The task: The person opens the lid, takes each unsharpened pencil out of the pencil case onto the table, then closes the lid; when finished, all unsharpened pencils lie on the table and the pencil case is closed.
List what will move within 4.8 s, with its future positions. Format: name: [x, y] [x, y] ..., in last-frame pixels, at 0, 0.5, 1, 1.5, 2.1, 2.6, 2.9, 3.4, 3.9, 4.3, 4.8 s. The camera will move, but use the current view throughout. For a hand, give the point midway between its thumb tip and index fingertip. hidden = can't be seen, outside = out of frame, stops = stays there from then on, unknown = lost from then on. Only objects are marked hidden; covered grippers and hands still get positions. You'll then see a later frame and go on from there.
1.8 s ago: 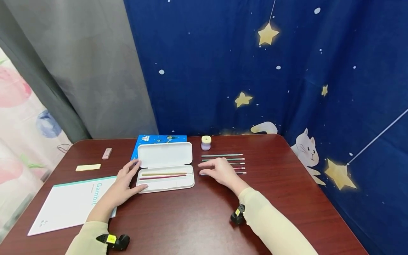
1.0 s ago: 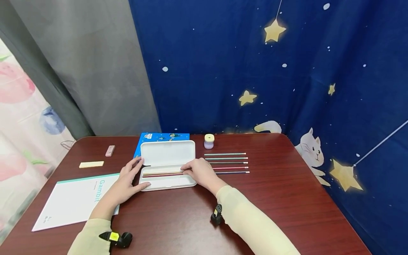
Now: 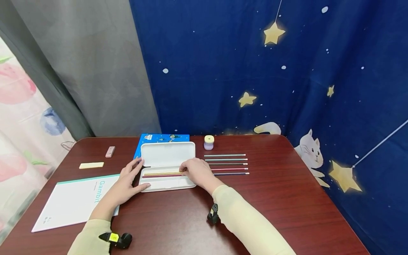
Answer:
orange-yellow pencil: [166, 174] [166, 174] [205, 167] [221, 175] [226, 178] stops
right hand: [177, 173] [181, 171] [213, 168] [229, 177] [235, 179] [235, 180] [236, 180] [222, 163] [194, 163] [179, 170] [174, 172]

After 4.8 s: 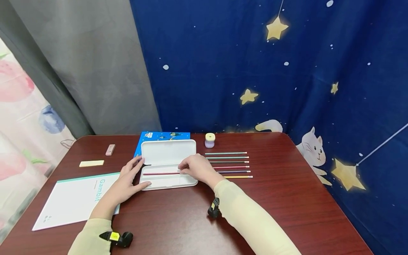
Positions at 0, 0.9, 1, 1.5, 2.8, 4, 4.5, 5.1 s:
pink pencil: [166, 174] [167, 173] [166, 173] [166, 170] [230, 182] [231, 185] stops
right hand: [175, 170] [171, 173] [172, 173] [172, 170] [233, 183] [232, 184] [223, 171] [186, 169]

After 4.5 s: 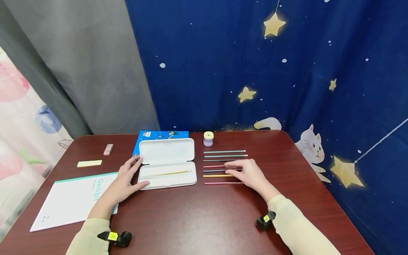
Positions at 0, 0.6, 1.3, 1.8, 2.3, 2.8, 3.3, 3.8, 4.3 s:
light yellow pencil: [166, 174] [166, 174] [166, 174] [164, 170] [190, 161] [223, 167] [226, 162] stops
right hand: [221, 169] [184, 168] [175, 170] [174, 170] [199, 162] [231, 166] [233, 162] stops

